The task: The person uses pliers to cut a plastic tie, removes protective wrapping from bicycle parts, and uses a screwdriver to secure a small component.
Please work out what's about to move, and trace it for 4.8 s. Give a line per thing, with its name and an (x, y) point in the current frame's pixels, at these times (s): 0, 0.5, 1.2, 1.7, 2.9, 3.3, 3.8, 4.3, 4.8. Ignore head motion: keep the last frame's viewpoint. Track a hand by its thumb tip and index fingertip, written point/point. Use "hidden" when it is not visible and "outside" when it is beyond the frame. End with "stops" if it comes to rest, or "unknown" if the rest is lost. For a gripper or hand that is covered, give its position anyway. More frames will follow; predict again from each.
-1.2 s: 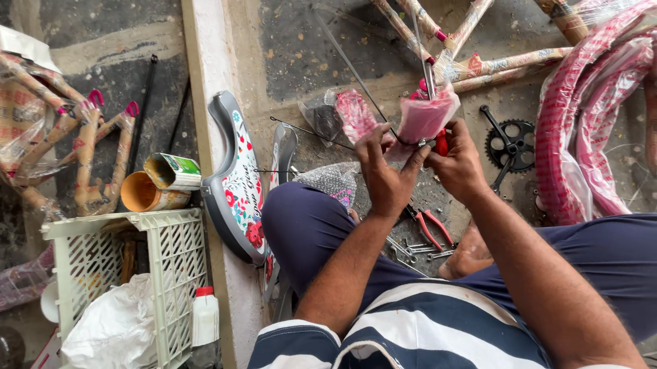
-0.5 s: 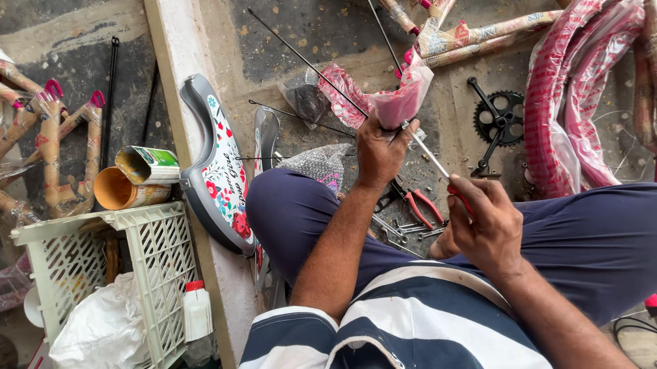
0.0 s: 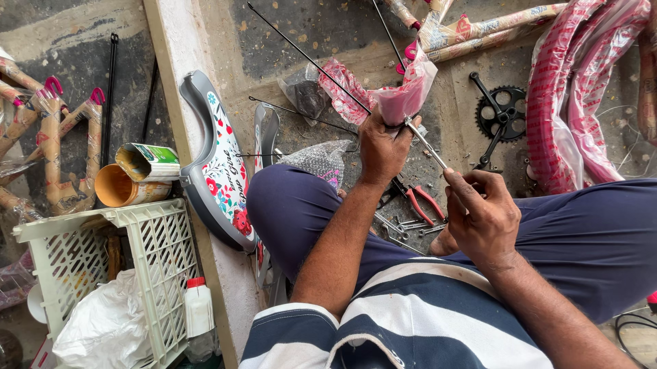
pink bicycle mudguard with wire stays and plastic wrap: (402, 99) (404, 102) (404, 102) (406, 102) (488, 133) (425, 75) (361, 77) (371, 73) (363, 84)
red-handled screwdriver: (442, 166) (439, 170) (442, 175) (455, 179) (401, 196) (401, 196) (401, 196) (401, 196) (401, 189)
left hand: (419, 119)/(407, 109) (420, 118)/(407, 109) (420, 121)/(405, 112) (423, 121)/(409, 113) (369, 188)/(360, 167) (370, 157)/(370, 142) (384, 109)/(368, 76) (387, 173)/(373, 148) (397, 60)/(324, 25)
right hand: (448, 189)/(447, 169) (450, 189)/(452, 167) (450, 192)/(453, 173) (459, 194)/(463, 174) (494, 100)/(489, 99) (405, 147)/(447, 114) (361, 169)/(392, 123) (361, 131)/(401, 81) (359, 159)/(386, 122)

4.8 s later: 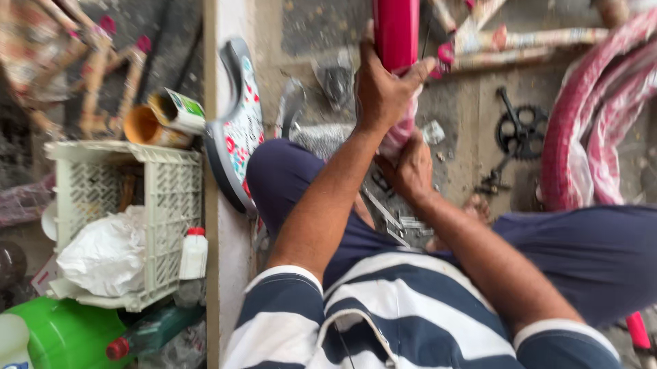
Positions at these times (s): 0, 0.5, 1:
pink bicycle mudguard with wire stays and plastic wrap: (397, 82) (395, 115) (422, 61)
left hand: (434, 62)/(373, 19) (403, 136)/(375, 93) (407, 126)/(388, 82)
right hand: (378, 156)/(411, 125) (431, 196)/(427, 182) (424, 192)/(424, 185)

